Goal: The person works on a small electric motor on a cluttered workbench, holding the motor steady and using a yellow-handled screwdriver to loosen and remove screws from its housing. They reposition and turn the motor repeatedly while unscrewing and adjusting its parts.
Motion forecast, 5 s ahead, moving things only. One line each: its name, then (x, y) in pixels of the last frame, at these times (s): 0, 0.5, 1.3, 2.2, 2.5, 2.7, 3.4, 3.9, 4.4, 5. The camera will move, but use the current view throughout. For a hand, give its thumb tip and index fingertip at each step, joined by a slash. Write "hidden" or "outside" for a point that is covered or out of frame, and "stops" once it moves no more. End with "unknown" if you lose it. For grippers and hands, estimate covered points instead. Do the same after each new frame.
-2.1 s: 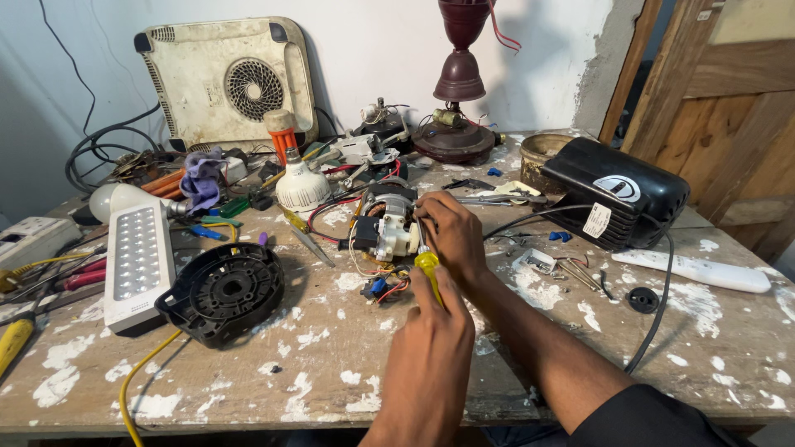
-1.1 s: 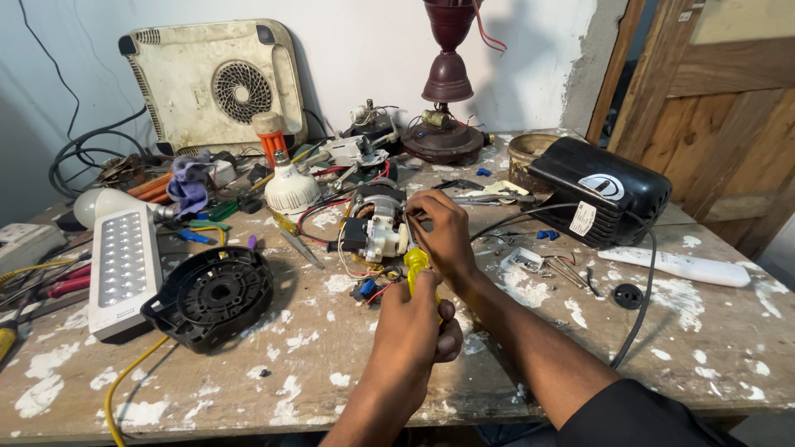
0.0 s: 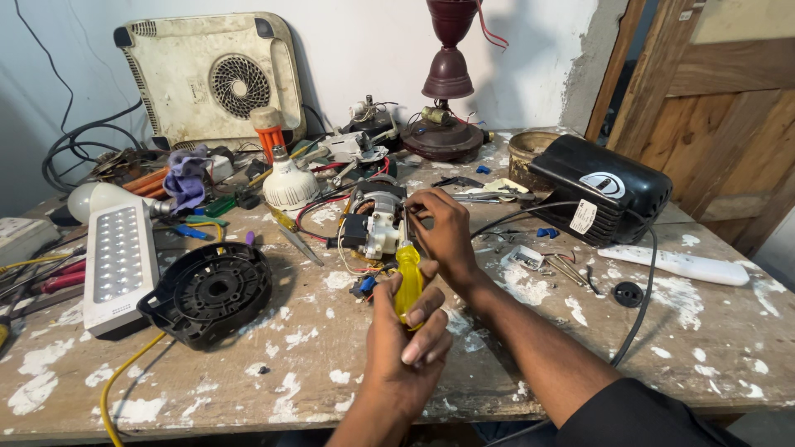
yellow-handled screwdriver: (407, 260) (415, 262) (421, 258) (414, 260) (416, 255) (415, 255) (427, 270) (421, 274) stops
left hand: (397, 274)/(433, 269) (407, 280)/(443, 283) (446, 309)/(408, 268) (433, 281)/(440, 328) (408, 267)/(446, 286) (404, 268)/(442, 282) (428, 290)/(460, 326) (465, 307)/(405, 263) (448, 316)/(403, 285) (437, 329)/(392, 274)
right hand: (405, 213)/(407, 202) (406, 215)/(405, 208) (407, 215)/(406, 208) (406, 214)/(406, 188) (402, 211)/(407, 186) (410, 210)/(415, 198) (411, 206)/(409, 217) (408, 207)/(403, 220) stops

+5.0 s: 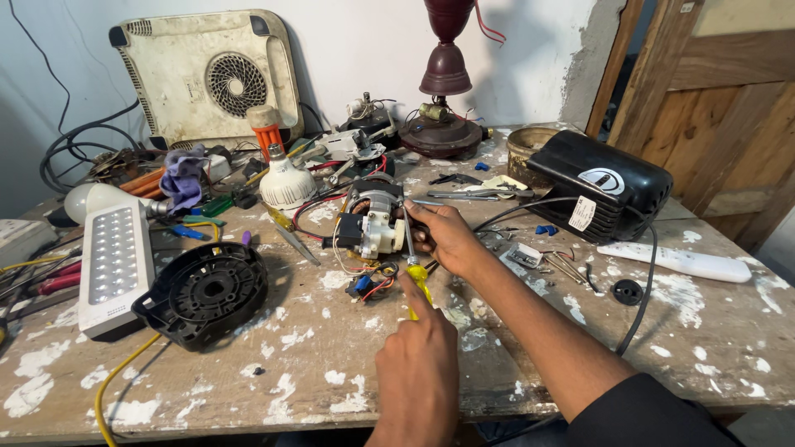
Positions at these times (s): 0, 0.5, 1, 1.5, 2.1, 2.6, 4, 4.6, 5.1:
yellow-handled screwdriver: (416, 273) (423, 268) (423, 266) (423, 254) (420, 253) (417, 257) (408, 253) (405, 249) (413, 259)
left hand: (436, 328)/(389, 273) (451, 325)/(415, 272) (455, 306)/(406, 276) (442, 266)/(446, 282) (418, 271)/(442, 281) (457, 300)/(408, 244) (399, 283)/(437, 280) (421, 260)/(435, 259) (450, 304)/(426, 280)

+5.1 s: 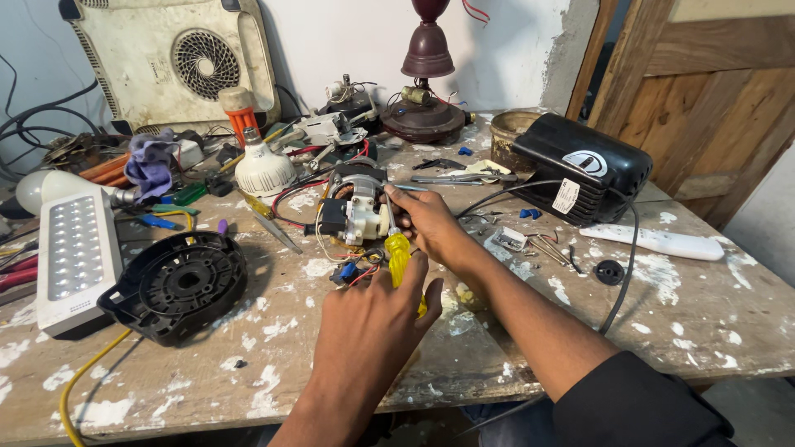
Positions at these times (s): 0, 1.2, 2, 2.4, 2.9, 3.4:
yellow-handled screwdriver: (397, 246) (400, 246) (406, 257) (399, 249) (417, 260) (408, 249)
left hand: (435, 290)/(411, 267) (453, 285)/(425, 276) (443, 318)/(419, 254) (412, 318)/(398, 246) (446, 337)/(440, 273) (424, 334)/(431, 271)
right hand: (390, 188)/(384, 204) (409, 217)/(428, 243) (404, 246)/(414, 271) (394, 231)/(405, 265) (400, 240)/(408, 256) (414, 232)/(388, 251)

